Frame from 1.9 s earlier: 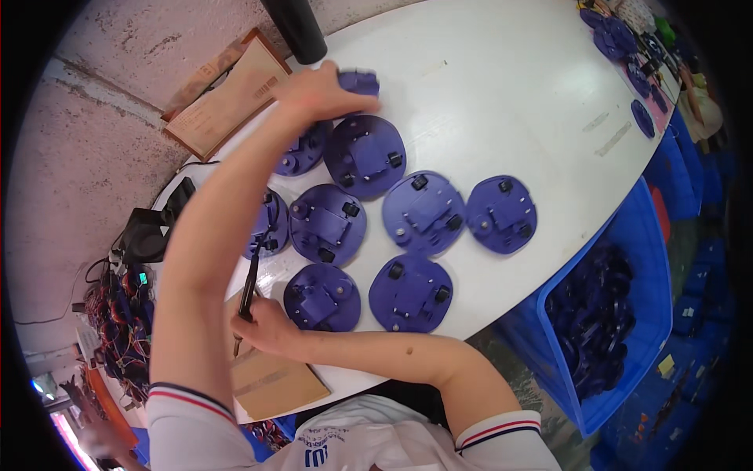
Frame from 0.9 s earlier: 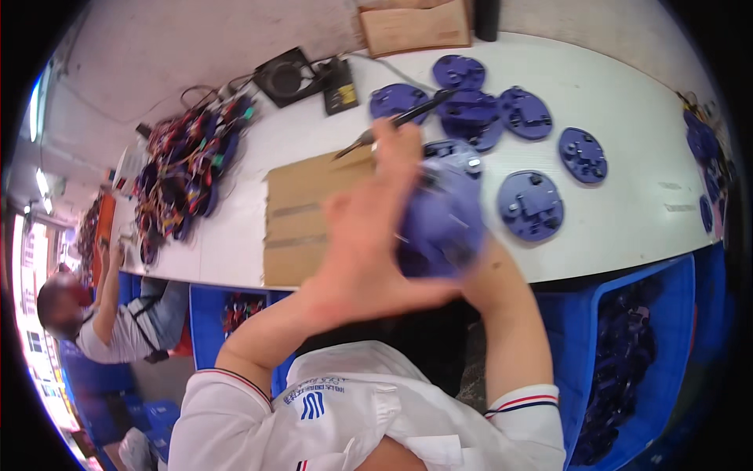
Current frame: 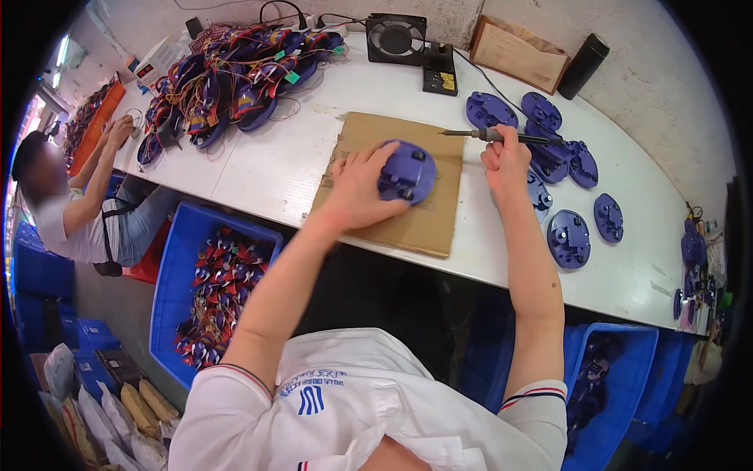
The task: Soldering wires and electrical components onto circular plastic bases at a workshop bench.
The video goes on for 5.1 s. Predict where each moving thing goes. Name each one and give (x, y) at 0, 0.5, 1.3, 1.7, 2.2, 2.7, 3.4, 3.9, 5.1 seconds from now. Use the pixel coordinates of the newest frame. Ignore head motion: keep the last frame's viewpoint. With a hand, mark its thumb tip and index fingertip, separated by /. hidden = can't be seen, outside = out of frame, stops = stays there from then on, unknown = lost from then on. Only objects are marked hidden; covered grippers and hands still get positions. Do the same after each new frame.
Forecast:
soldering iron: (494, 134) (486, 139) (532, 141) (525, 144) (512, 149) (517, 145) (516, 147) (502, 157) (488, 170)
round purple plastic base: (405, 173) (403, 181) (401, 191) stops
purple and red toy body with wires: hidden hidden hidden (229, 351) (165, 175) (252, 134) (246, 137) stops
left hand: (405, 210)/(392, 150) (393, 218)/(413, 161) (241, 341)/(235, 343) (240, 351)/(225, 354) (148, 142)/(197, 101) (282, 132)/(292, 113) (425, 79)/(423, 89) (426, 88)/(433, 95) (396, 145)/(399, 141)
right hand: (501, 127)/(496, 135) (493, 132)/(489, 140) (535, 133)/(541, 147) (531, 139)/(535, 152) (522, 143)/(518, 148) (526, 140)/(521, 142) (527, 145)/(521, 146) (515, 146)/(505, 148) (504, 159)/(494, 161)

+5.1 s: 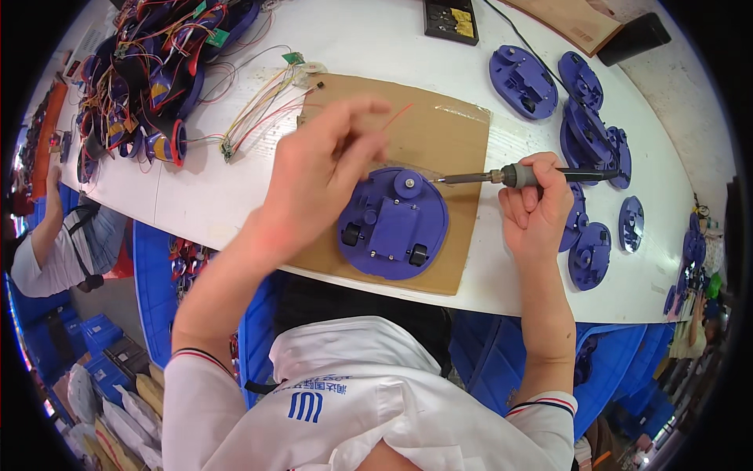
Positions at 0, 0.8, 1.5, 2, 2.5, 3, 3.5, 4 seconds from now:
soldering iron: (520, 175) (513, 179) (506, 182) (506, 182) (506, 183) (513, 178) (517, 176) hidden
left hand: (386, 142)/(392, 134) (382, 225)/(385, 232) (383, 223)/(385, 234) (383, 220)/(386, 232) (383, 221)/(389, 226) (388, 222)/(393, 223) (289, 47)/(262, 68) outside

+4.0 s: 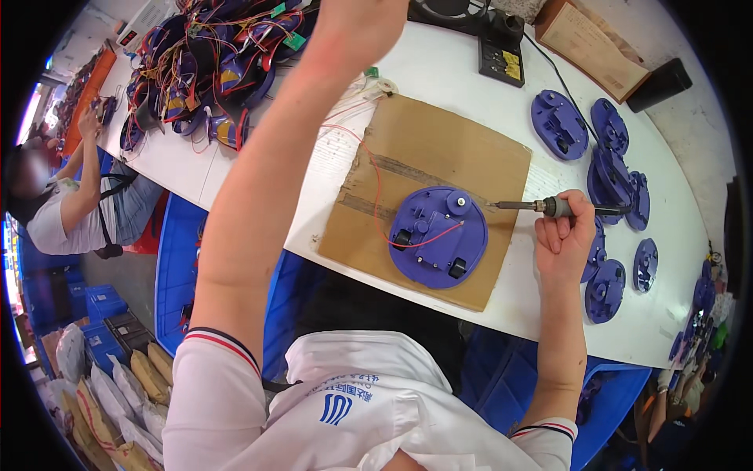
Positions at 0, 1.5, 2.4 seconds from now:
soldering iron: hidden (547, 201) (544, 216)
round purple plastic base: (438, 237) (434, 199) (448, 221)
left hand: (402, 0)/(401, 9) (383, 234)/(415, 200) (375, 219)/(403, 195)

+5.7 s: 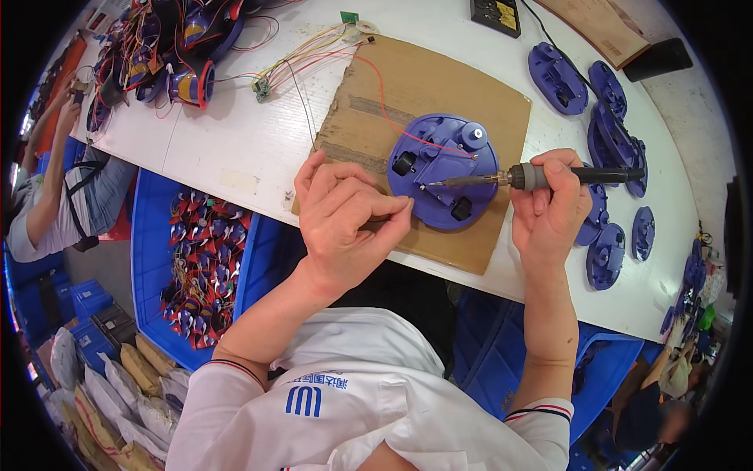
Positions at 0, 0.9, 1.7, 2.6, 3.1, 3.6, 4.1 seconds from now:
soldering iron: (529, 177) (598, 171) (571, 155) (566, 159) (560, 161) stops
round purple plastic base: (442, 171) (458, 160) (319, 86) (247, 95) (157, 87) (153, 98) (141, 89)
purple and red toy body with wires: (191, 85) (191, 85) (180, 85) (234, 72) (144, 78) (138, 89) (134, 76)
pile of wired purple toy assemblies: (159, 41) (159, 41) (159, 41) (159, 41) (159, 41) (162, 10) (179, 4)
right hand: (555, 160)/(541, 161) (618, 166)/(607, 162) (593, 154)/(580, 149) (586, 153)/(575, 150) (581, 154)/(570, 151) (575, 155)/(566, 156) (572, 155)/(566, 156)

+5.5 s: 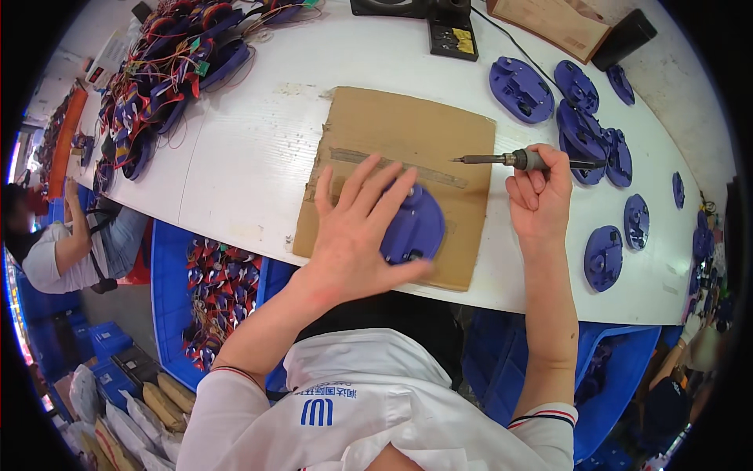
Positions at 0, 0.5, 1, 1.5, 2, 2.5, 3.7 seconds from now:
soldering iron: (528, 159) (559, 156) (561, 146) (558, 147) (553, 151) (557, 151) (485, 189)
round purple plastic base: (406, 226) (393, 195) stops
purple and red toy body with wires: hidden hidden (224, 356) (162, 342) (80, 178) (196, 154) (194, 134)
left hand: (425, 263)/(420, 185) (369, 203)/(332, 154) (250, 357)/(229, 345) (161, 339)/(168, 333) (92, 238)/(88, 153) (185, 166)/(209, 134) (336, 215)/(340, 210)
right hand: (545, 150)/(534, 149) (573, 153)/(564, 152) (571, 141)/(562, 143) (569, 139)/(561, 145) (565, 142)/(558, 144) (568, 141)/(560, 142) (502, 166)/(487, 172)

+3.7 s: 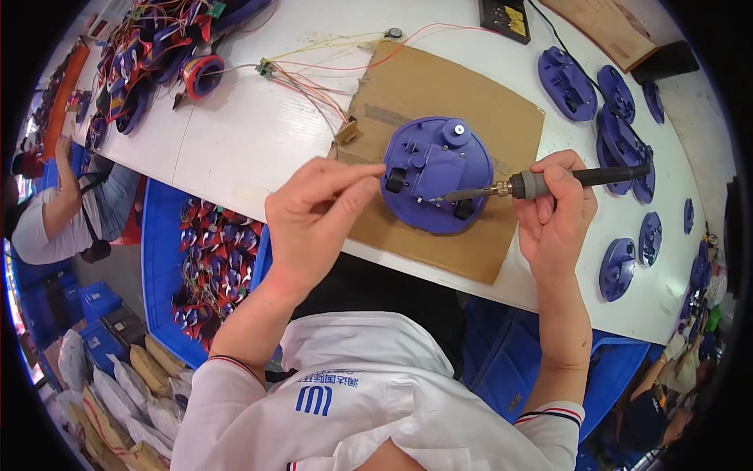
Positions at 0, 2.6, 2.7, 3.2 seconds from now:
soldering iron: (533, 184) (521, 185) (518, 185) (529, 183)
left hand: (366, 188)/(372, 183) (389, 221)/(390, 233) stops

